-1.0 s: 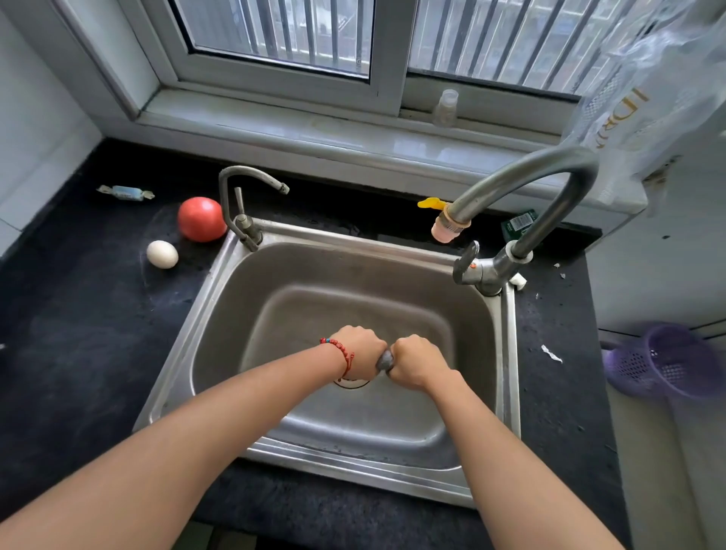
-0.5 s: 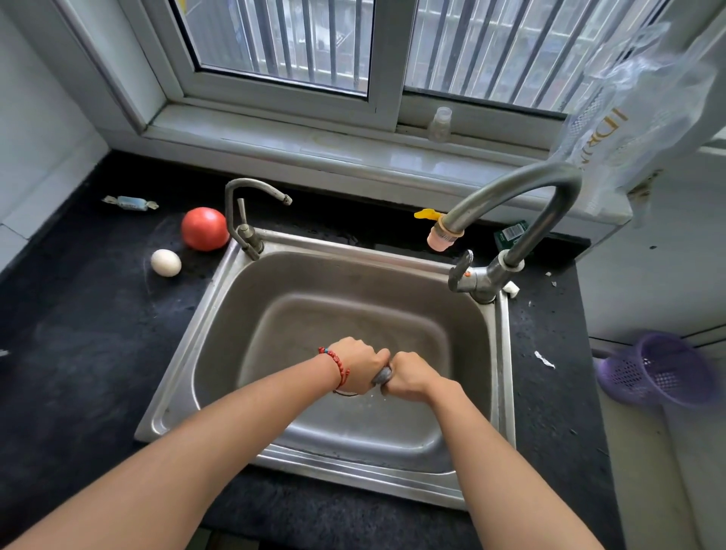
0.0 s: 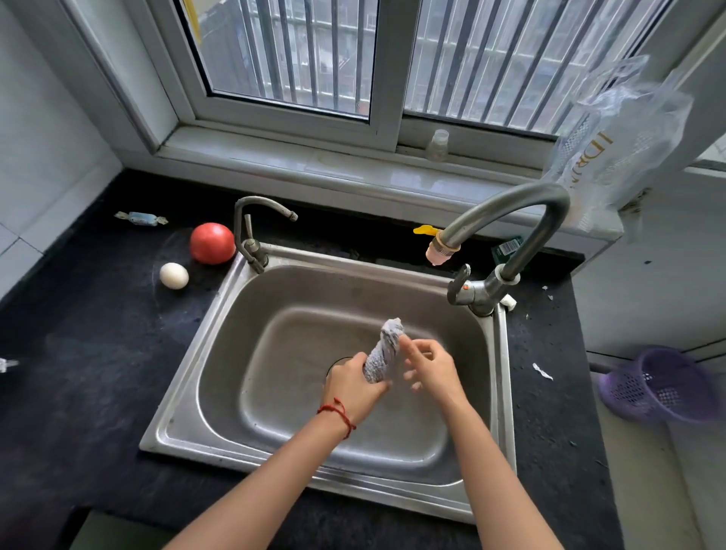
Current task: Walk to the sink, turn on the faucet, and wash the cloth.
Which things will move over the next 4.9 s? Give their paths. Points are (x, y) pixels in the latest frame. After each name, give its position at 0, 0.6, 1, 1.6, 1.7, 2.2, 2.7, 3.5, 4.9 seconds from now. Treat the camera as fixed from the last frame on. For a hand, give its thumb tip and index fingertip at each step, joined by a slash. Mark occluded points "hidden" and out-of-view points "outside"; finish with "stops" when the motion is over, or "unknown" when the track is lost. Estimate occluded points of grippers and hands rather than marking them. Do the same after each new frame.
gray cloth: (381, 354) (366, 374) (366, 367) (345, 352) (344, 346) (340, 355) (380, 378) (394, 416) (406, 481)
left hand: (389, 379)/(373, 376) (372, 369)/(379, 379) (367, 368)/(378, 368) (305, 311)/(313, 315) (305, 307)/(313, 312) (305, 313)/(317, 317) (324, 334)/(335, 356) (334, 425)/(332, 392) (367, 452)/(396, 471)
right hand: (395, 340)/(402, 345) (419, 317)/(399, 338) (386, 331)/(386, 338) (395, 336)/(386, 337) (400, 330)/(387, 335) (378, 342)/(369, 345) (425, 345)/(422, 359) (445, 391)/(444, 400) (420, 463)/(409, 461)

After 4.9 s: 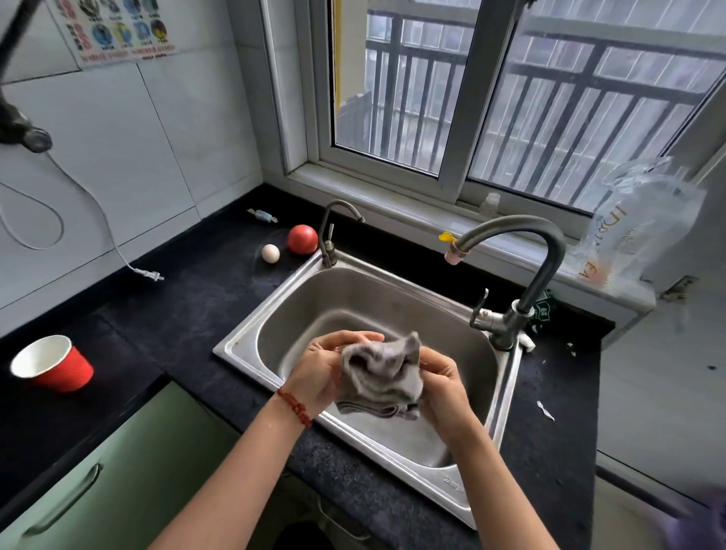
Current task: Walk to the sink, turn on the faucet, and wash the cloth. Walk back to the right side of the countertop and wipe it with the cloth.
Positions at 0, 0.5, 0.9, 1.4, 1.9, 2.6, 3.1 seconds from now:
gray cloth: (380, 375) (329, 390) (215, 474) outside outside outside outside
left hand: (361, 358)/(374, 353) (320, 381)/(312, 346) (126, 524)/(125, 514) outside outside outside outside
right hand: (394, 370)/(385, 358) (331, 385)/(329, 367) (212, 461)/(221, 447) outside outside outside outside

